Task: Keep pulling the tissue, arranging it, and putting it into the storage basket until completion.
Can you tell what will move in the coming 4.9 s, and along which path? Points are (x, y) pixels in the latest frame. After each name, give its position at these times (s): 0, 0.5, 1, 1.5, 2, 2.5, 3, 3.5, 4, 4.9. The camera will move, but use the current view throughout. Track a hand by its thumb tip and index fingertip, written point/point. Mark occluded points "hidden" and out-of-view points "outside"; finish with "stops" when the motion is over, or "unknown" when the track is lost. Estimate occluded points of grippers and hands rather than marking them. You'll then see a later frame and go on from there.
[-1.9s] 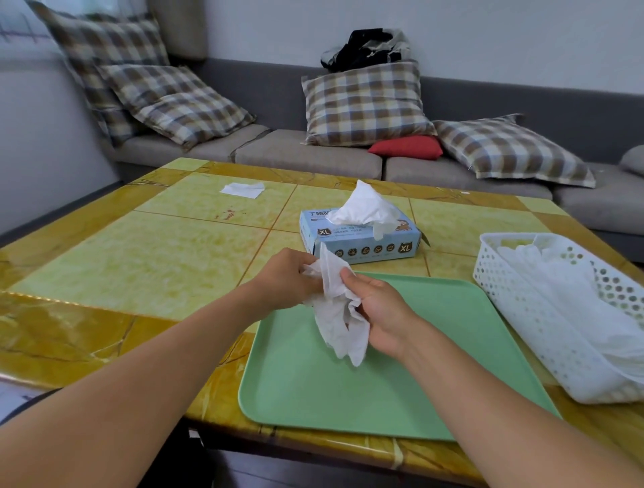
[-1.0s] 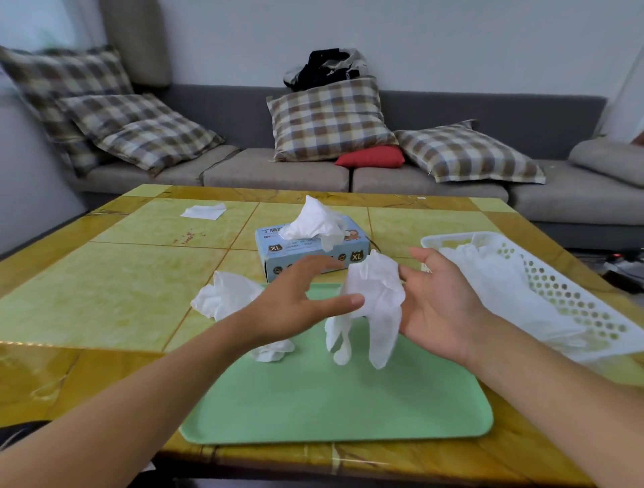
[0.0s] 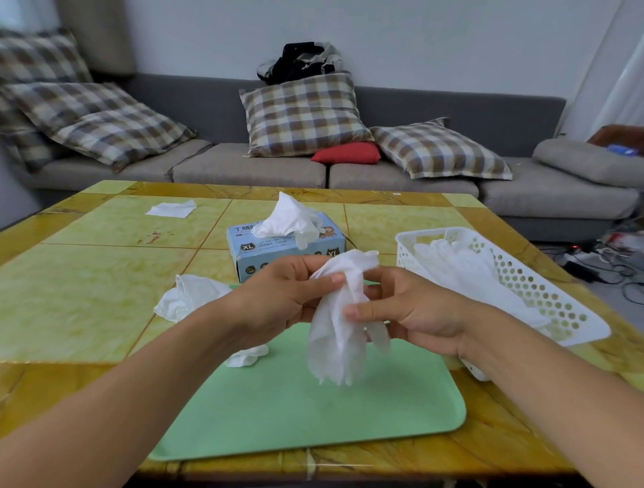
white disposable glove: (340, 317) (354, 314) (360, 243) (361, 334) (370, 390) stops
white disposable glove: (193, 299) (193, 299) (193, 299) (193, 299) (193, 299) (206, 334) (329, 311) (353, 305) (324, 295) (340, 276)
white disposable glove: (247, 354) (247, 354) (247, 354) (247, 354) (247, 354) (235, 345) (224, 336) (245, 348) stops
left hand: (342, 276)/(361, 274) (341, 260)/(339, 262) (354, 181)/(350, 186) (358, 395)/(355, 390) (218, 295)/(184, 256) (208, 317)/(204, 308) (226, 318)/(224, 280) (342, 271)/(344, 273) (343, 243)/(319, 252) (336, 232)/(357, 236)
right hand: (344, 312)/(331, 282) (359, 315)/(342, 273) (368, 215)/(364, 198) (403, 384)/(384, 385) (262, 311)/(264, 291) (239, 322)/(243, 322) (358, 246)/(352, 256) (369, 244)/(357, 249) (338, 260)/(328, 260) (349, 268)/(354, 236)

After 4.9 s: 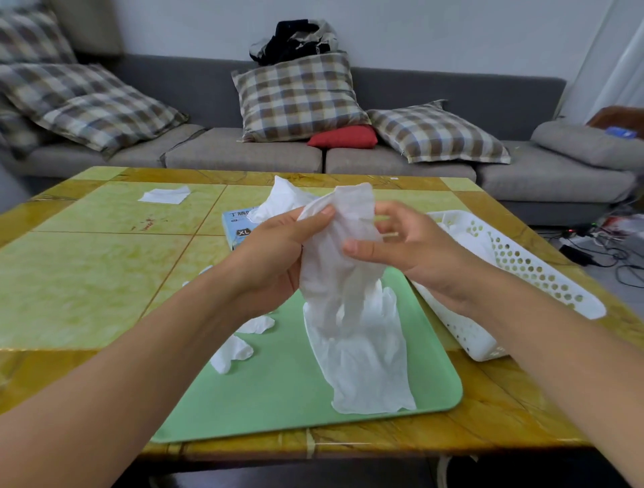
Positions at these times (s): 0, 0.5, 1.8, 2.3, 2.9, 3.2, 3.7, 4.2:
white disposable glove: (367, 367) (367, 367) (367, 367) (365, 352) (362, 336) (362, 306) (341, 284) (418, 228)
white disposable glove: (338, 257) (357, 282) (364, 326) (366, 334) (362, 331) (363, 304) (341, 282) (419, 226)
left hand: (333, 214)/(355, 218) (346, 237)/(342, 210) (357, 391)/(368, 380) (358, 409)/(360, 395) (350, 398)/(349, 392) (351, 285)/(347, 296) (339, 232)/(343, 234) (435, 155)/(437, 159)
right hand: (347, 250)/(351, 218) (382, 241)/(356, 233) (413, 376)/(407, 381) (392, 412)/(390, 392) (391, 393)/(386, 390) (379, 351)/(358, 294) (353, 231)/(338, 227) (473, 147)/(448, 166)

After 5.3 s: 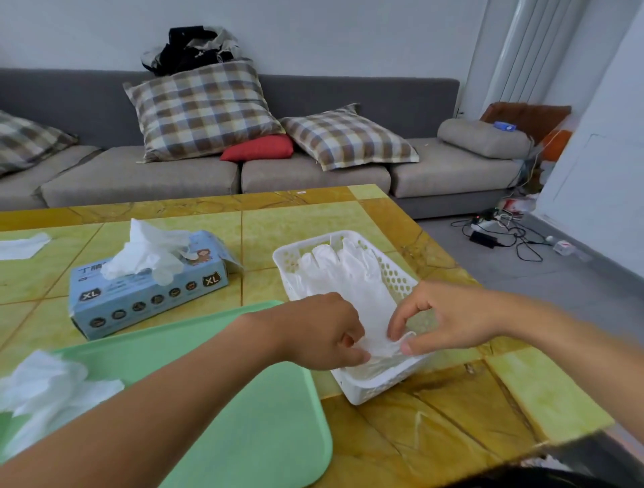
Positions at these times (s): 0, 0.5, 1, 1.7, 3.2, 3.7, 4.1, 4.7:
white disposable glove: (50, 397) (50, 397) (51, 422) (98, 409) hidden hidden hidden hidden
bundle of white gloves: (148, 252) (148, 252) (148, 252) (123, 244) (69, 436) (62, 452) (57, 453) (74, 436)
white disposable glove: hidden hidden hidden hidden hidden hidden (93, 393) (126, 389)
left hand: (370, 350)/(340, 351) (269, 290)/(287, 275) (41, 422)/(60, 361) (93, 315)/(97, 275) (74, 384)/(107, 335) (75, 400)/(102, 341) (65, 379)/(78, 373) (73, 357)/(79, 351)
right hand: (397, 346)/(390, 341) (345, 327)/(327, 272) (94, 247)/(164, 208) (125, 244)/(137, 237) (109, 366)/(147, 300) (53, 405)/(64, 349) (65, 418)/(73, 413) (177, 361)/(171, 368)

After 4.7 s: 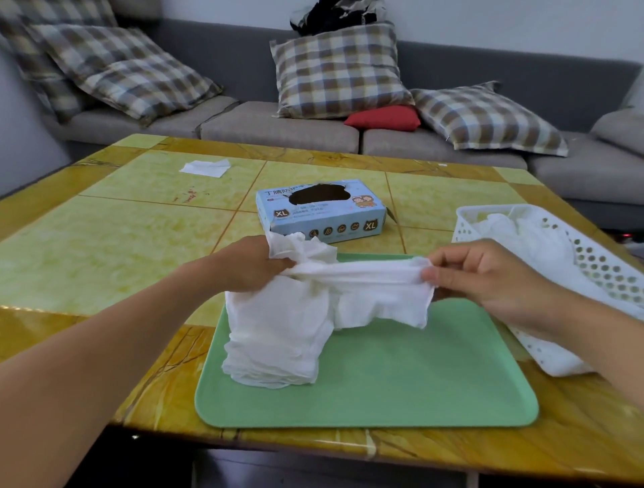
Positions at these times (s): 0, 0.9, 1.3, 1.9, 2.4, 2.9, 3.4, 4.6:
bundle of white gloves: (280, 322) (296, 331) (296, 331) (296, 331) (296, 331) (296, 331) (296, 331) (275, 330)
white disposable glove: (372, 290) (434, 272) (437, 272) (479, 215) (457, 285) (442, 299) (471, 221) (458, 370)
left hand: (291, 258)/(287, 256) (430, 295)/(407, 237) (393, 309)/(384, 293) (385, 292)/(361, 270) (434, 219)/(442, 228) (429, 257)/(423, 268) (436, 228)/(435, 223) (314, 316)/(333, 250)
right hand: (427, 276)/(414, 283) (428, 221)/(428, 182) (469, 199)/(457, 175) (489, 154)/(472, 153) (470, 238)/(444, 219) (466, 271)/(446, 268) (476, 237)/(473, 236) (347, 289)/(340, 292)

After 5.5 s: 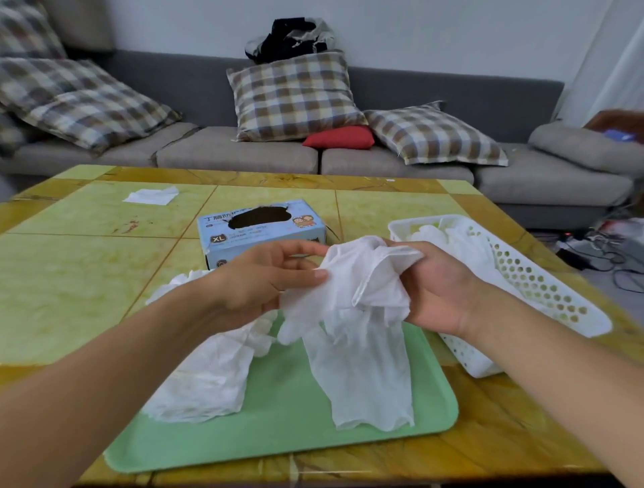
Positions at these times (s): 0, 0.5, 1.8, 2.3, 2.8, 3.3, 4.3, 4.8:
white disposable glove: (364, 367) (364, 367) (364, 367) (364, 367) (364, 367) (364, 367) (356, 344) (334, 284)
white disposable glove: (352, 282) (322, 279) (356, 287) (342, 335) (355, 295) (359, 329) (354, 337) (332, 281)
left hand: (327, 276)/(334, 258) (298, 259)/(308, 238) (326, 260)/(336, 221) (339, 303)/(338, 299) (322, 324)/(340, 319) (350, 368)/(347, 360) (347, 445)/(355, 376) (331, 226)/(338, 230)
right hand: (363, 257)/(325, 261) (346, 299)/(328, 254) (369, 245)/(354, 227) (356, 288)/(353, 276) (377, 328)/(369, 328) (392, 370)/(383, 376) (382, 378)/(375, 380) (351, 283)/(327, 267)

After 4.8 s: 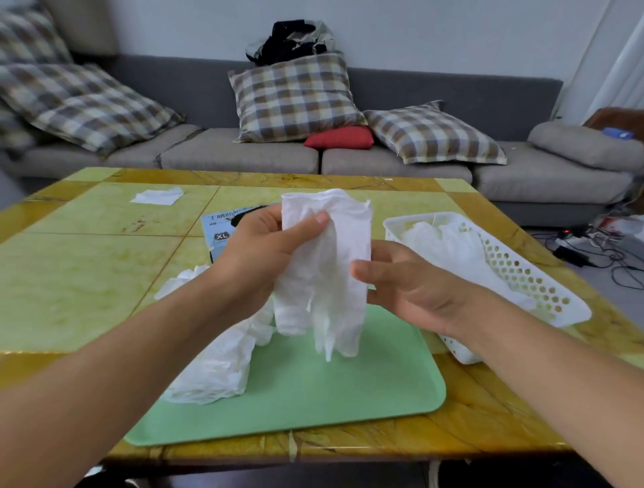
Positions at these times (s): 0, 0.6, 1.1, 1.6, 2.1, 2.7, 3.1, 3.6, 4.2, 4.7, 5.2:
white disposable glove: (324, 272) (352, 252) (533, 228) (496, 123) (476, 262) (458, 266) (458, 266) (458, 266) (458, 266) (458, 266) hidden
white disposable glove: (324, 270) (352, 250) (521, 227) (492, 123) (473, 259) (456, 263) (456, 263) (456, 263) (456, 263) (456, 263) hidden
white disposable glove: hidden hidden hidden hidden hidden hidden hidden hidden (208, 315) (262, 337) (349, 294)
left hand: (323, 220)/(330, 225) (332, 190)/(342, 191) (490, 131)/(493, 147) (490, 94)/(494, 95) (474, 306)/(479, 301) (449, 294)/(432, 267) (451, 293)/(430, 254) (271, 243)/(284, 245) (222, 286)/(238, 282) (209, 360)/(242, 255) (275, 281)/(279, 215)
right hand: (340, 271)/(320, 258) (382, 202)/(366, 188) (570, 125)/(536, 125) (532, 94)/(528, 90) (516, 292)/(507, 286) (467, 298)/(421, 236) (470, 306)/(430, 246) (284, 279)/(281, 266) (211, 362)/(209, 349) (311, 352)/(300, 348) (349, 239)/(315, 241)

